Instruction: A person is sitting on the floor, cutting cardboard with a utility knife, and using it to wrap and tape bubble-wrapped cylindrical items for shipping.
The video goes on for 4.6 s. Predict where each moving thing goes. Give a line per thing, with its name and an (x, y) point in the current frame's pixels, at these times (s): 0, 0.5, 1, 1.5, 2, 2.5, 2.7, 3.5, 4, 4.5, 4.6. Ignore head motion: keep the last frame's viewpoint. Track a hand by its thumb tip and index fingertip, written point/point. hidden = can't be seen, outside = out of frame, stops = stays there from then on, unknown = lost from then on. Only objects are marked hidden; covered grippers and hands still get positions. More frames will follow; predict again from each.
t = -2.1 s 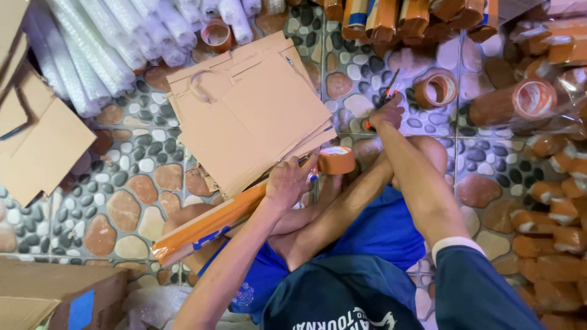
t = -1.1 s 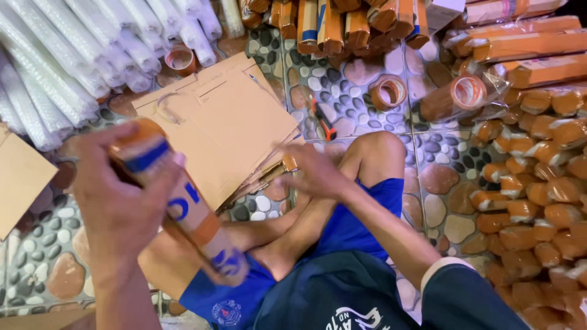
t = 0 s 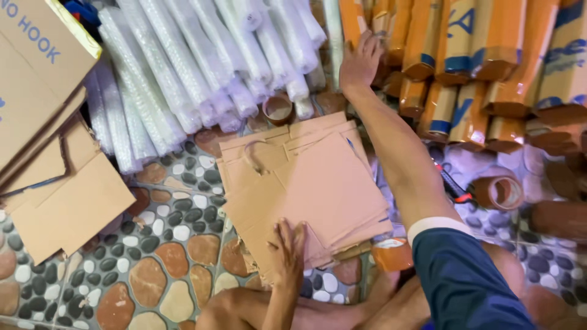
orange-taped cardboard package with blue lettering: (354, 20) (359, 46) (336, 97) stops
white bubble-wrapped cylinder: (334, 37) (334, 37) (334, 37) (319, 46) (382, 90) (299, 238) (296, 256) hidden hidden hidden hidden
cardboard sheet with blue edge and red logo: (312, 197) (312, 197) (312, 197) (312, 197) (312, 197) (312, 197) (312, 197) (300, 207) (303, 206) (296, 193) (295, 192)
left hand: (293, 246)/(303, 224) (300, 249)/(306, 220) (297, 240)/(305, 224) (294, 242)/(303, 222) (307, 261)/(299, 219) (288, 254)/(289, 238) (291, 252)/(299, 243) (315, 230)/(289, 206) (305, 217)/(285, 202) (304, 203)/(281, 187) (303, 199)/(278, 174)
right hand: (348, 60)/(350, 42) (341, 56)/(350, 48) (331, 81)/(337, 63) (334, 104)/(338, 66) (381, 100)/(382, 79) (347, 210)/(333, 197) (345, 215)/(330, 203) (310, 195)/(320, 189) (319, 213)/(322, 189) (310, 204)/(314, 177) (308, 202)/(307, 167)

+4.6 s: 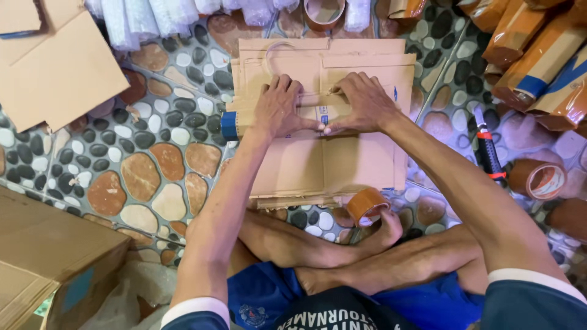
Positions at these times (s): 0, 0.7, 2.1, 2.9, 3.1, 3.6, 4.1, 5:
roll of orange packing tape: (367, 207) (367, 207) (367, 207) (398, 200) (393, 190) (336, 181) (343, 175) (347, 171)
cardboard sheet with blue edge and red logo: (313, 117) (311, 118) (313, 120) (318, 142) (315, 146) (318, 148) (316, 148) (322, 147)
left hand: (322, 129)/(300, 91) (321, 138)/(297, 89) (320, 151)/(313, 102) (331, 167)/(308, 136) (334, 177)/(308, 142) (316, 153)/(313, 139) (326, 158)/(309, 140) (337, 165)/(314, 138)
right hand: (326, 133)/(337, 92) (327, 139)/(334, 92) (325, 135)/(340, 105) (393, 226)/(415, 205) (380, 210)/(411, 199) (332, 191)/(350, 158) (373, 229)/(365, 228) (312, 148)/(322, 135)

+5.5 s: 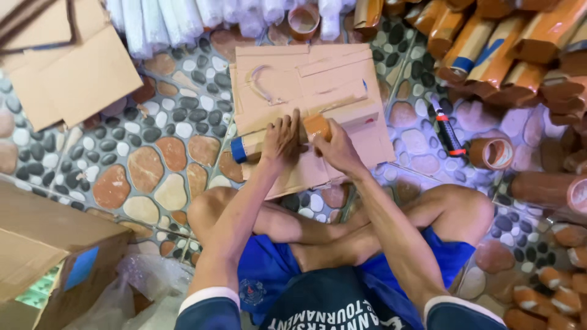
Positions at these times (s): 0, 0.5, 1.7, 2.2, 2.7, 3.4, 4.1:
roll of orange packing tape: (317, 128) (352, 212) (386, 164) (424, 170) (320, 238) (315, 247) (261, 295)
cardboard sheet with blue edge and red logo: (305, 131) (328, 196) (307, 159) (338, 150) (217, 224) (222, 243) (202, 259)
left hand: (307, 151)/(296, 109) (313, 187)/(330, 187) (304, 145)/(293, 151) (376, 159)/(379, 123) (104, 221)/(137, 187) (303, 273)/(292, 212) (194, 301)/(145, 196)
right hand: (312, 137)/(315, 134) (331, 206)/(354, 209) (366, 166)/(375, 163) (413, 162)/(410, 167) (312, 246)/(318, 235) (298, 252)/(318, 245) (240, 267)/(244, 265)

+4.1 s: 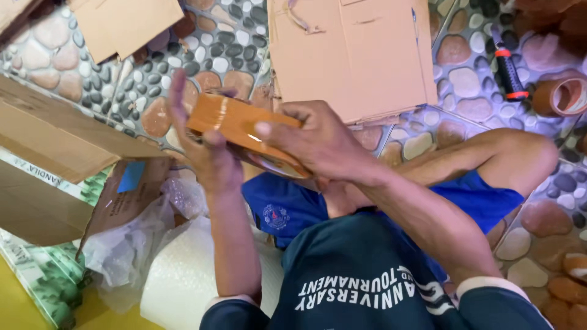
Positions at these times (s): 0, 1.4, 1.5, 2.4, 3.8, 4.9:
black and orange utility knife: (507, 69) (507, 69) (507, 69) (494, 58) (480, 90) (480, 90)
roll of orange packing tape: (275, 147) (420, 131) (417, 128) (430, 136) stops
cardboard sheet with blue edge and red logo: (225, 124) (312, 154) (311, 152) (302, 154) outside outside
left hand: (215, 146)/(180, 74) (400, 142)/(400, 112) (396, 133)/(397, 106) (386, 143)/(406, 132) (346, 131)/(351, 80) (335, 115)/(331, 100)
right hand: (258, 125)/(264, 140) (405, 128)/(422, 131) (403, 122)/(420, 124) (483, 74)/(504, 60) outside (366, 109)/(366, 104)

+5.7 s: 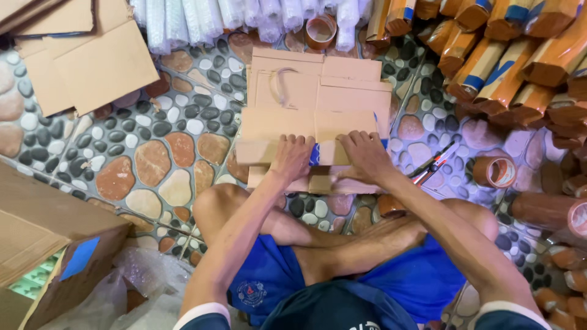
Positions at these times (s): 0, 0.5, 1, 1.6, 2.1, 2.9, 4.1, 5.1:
cardboard sheet with large blue lettering: (314, 138) (315, 157) (313, 162) (312, 160) (309, 159) (310, 148) (311, 145) (258, 140)
white bubble-wrapped cylinder: hidden hidden outside (347, 83) (310, 168) hidden hidden hidden
left hand: (306, 165)/(307, 146) (313, 172)/(306, 169) (317, 178)/(306, 174) (321, 195)/(308, 177) (319, 182)/(307, 173) (313, 174)/(300, 142) (312, 160)/(302, 129) (261, 170)/(287, 157)
right hand: (339, 179)/(338, 138) (333, 143)/(329, 123) outside (403, 133)/(395, 110) (359, 169)/(348, 161) (321, 160)/(329, 138) (315, 153)/(319, 132) (315, 198)/(320, 221)

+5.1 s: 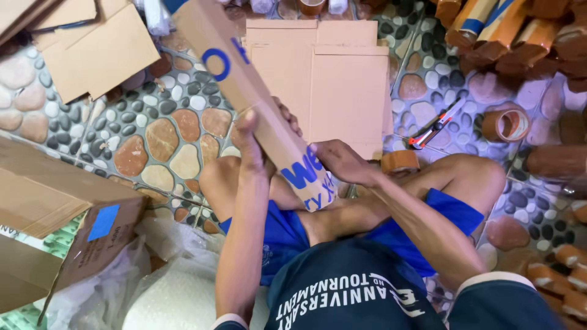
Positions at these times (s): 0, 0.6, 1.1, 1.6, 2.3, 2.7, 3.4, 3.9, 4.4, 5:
roll of orange packing tape: (400, 162) (400, 162) (391, 150) (381, 137) (329, 145) (329, 145) (330, 147) (334, 145) (342, 148) (332, 128)
cardboard sheet with large blue lettering: (252, 96) (266, 99) (313, 88) (306, 117) (310, 122) (310, 123) (311, 121) (312, 124) (315, 125) (309, 117)
left hand: (250, 113)/(277, 104) (300, 125)/(290, 115) (335, 118)/(308, 102) (330, 138)/(301, 107) (307, 126)/(306, 113) (307, 123)/(306, 113) (312, 126)/(308, 110) (312, 125)/(308, 112) (321, 134)/(311, 115) (307, 116)/(304, 105)
right hand: (309, 146)/(316, 169) (310, 189)/(332, 152) (383, 174)/(377, 139) (373, 150)/(392, 148) (327, 152)/(331, 124) (330, 148)/(336, 125) (327, 162)/(326, 137) (355, 186)/(348, 187) (312, 110)/(318, 106) (316, 126)/(333, 110)

